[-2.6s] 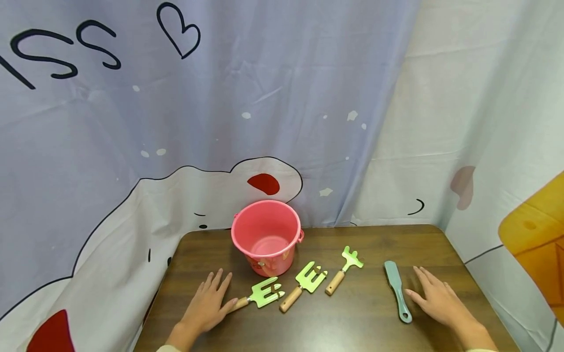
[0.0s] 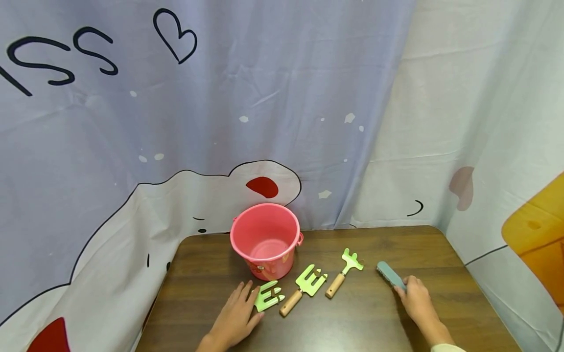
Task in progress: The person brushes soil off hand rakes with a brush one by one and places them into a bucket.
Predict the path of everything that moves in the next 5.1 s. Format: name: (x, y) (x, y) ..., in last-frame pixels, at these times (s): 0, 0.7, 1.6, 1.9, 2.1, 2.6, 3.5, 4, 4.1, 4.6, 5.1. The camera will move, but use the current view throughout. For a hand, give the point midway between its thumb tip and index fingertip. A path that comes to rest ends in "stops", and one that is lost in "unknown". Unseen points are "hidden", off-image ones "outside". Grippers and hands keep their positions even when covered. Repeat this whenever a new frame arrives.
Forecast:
teal cleaning brush: (397, 283) (398, 272) (389, 266) (383, 267) (380, 270) stops
left hand: (262, 296) (252, 296) (251, 296) (253, 297) (254, 298) (250, 299) (247, 301) stops
right hand: (398, 283) (396, 272) (387, 265) (382, 267) (378, 269) (377, 271) stops

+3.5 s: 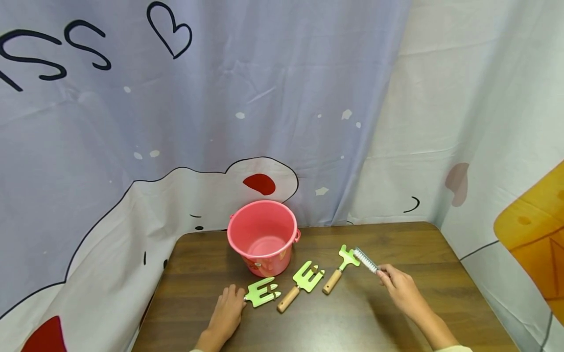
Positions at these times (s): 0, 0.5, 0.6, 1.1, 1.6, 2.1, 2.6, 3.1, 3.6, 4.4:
teal cleaning brush: (376, 270) (376, 271) (376, 271) (375, 271) (376, 270) (378, 268) (382, 263) (383, 258) (373, 254) (353, 250)
green three-pronged hand rake with wooden handle: (249, 296) (248, 295) (248, 295) (247, 295) (248, 294) (256, 290) (262, 280) (267, 268) (275, 254) (295, 246)
left hand: (244, 298) (242, 297) (242, 297) (240, 296) (243, 294) (251, 288) (257, 278) (261, 268) (268, 255) (285, 247)
right hand: (375, 269) (374, 270) (374, 270) (374, 271) (375, 270) (376, 268) (379, 264) (381, 259) (372, 255) (354, 251)

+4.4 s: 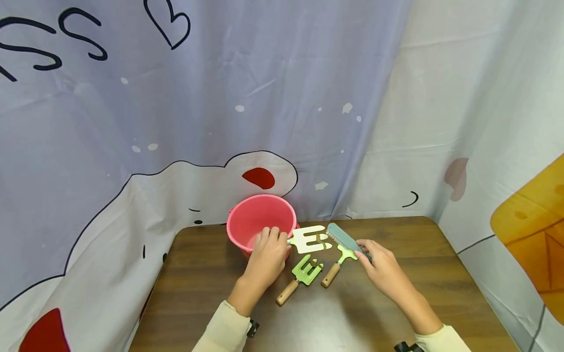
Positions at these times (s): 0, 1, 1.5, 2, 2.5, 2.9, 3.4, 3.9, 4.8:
teal cleaning brush: (352, 244) (333, 250) (334, 251) (340, 250) (347, 248) (350, 246) (324, 254) (331, 253) (354, 249)
right hand: (353, 246) (334, 253) (335, 253) (341, 252) (348, 250) (349, 248) (327, 257) (332, 256) (354, 252)

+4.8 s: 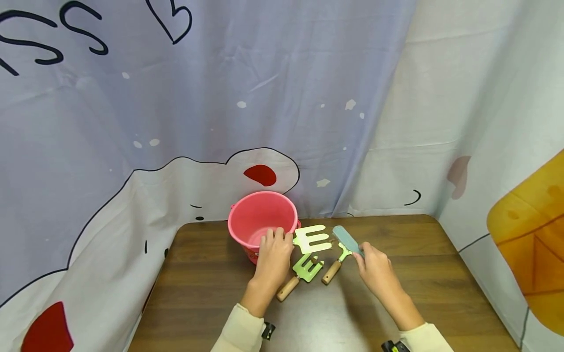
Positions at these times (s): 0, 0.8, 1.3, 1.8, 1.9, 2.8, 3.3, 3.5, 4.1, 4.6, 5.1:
teal cleaning brush: (355, 247) (328, 258) (343, 255) (355, 253) (356, 252) (356, 251) (336, 256) (332, 255) (336, 245) (350, 243) (356, 242)
left hand: (290, 240) (291, 242) (288, 243) (290, 245) (290, 244) (294, 249) stops
right hand: (355, 251) (331, 262) (344, 258) (355, 255) (356, 255) (356, 253) (338, 258) (334, 257) (338, 249) (350, 246) (356, 246)

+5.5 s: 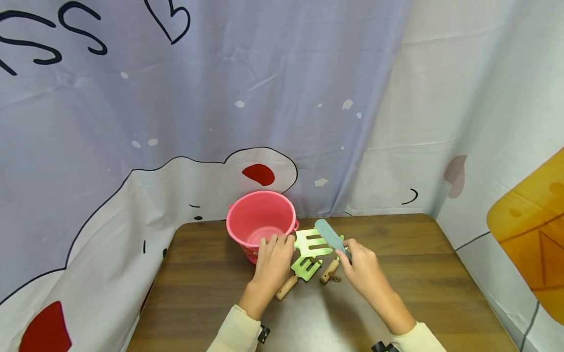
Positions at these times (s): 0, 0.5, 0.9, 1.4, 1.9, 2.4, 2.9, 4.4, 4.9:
teal cleaning brush: (337, 243) (324, 249) (334, 247) (356, 251) (370, 256) (379, 254) (382, 255) stops
green three-pronged hand rake with wooden handle: (298, 243) (300, 244) (298, 244) (285, 236) (271, 230) (254, 226) (250, 231) (260, 230) (260, 237)
left hand: (292, 245) (294, 244) (292, 244) (281, 238) (266, 234) (249, 237) (245, 237) (259, 232) (263, 235)
right hand: (339, 248) (327, 252) (335, 251) (356, 254) (371, 258) (379, 257) (382, 258) stops

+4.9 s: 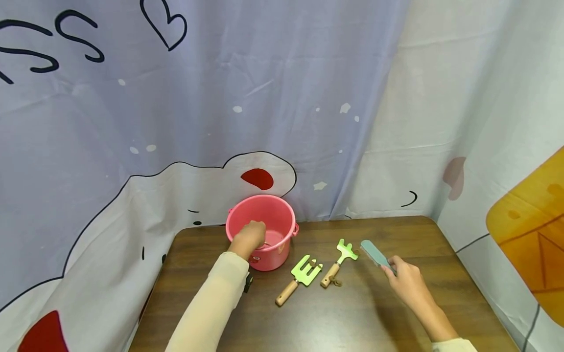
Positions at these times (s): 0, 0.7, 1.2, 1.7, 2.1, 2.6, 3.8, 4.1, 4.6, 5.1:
left hand: (262, 239) (261, 241) (263, 236) (264, 223) (270, 219) (280, 230) (297, 277) (294, 284) stops

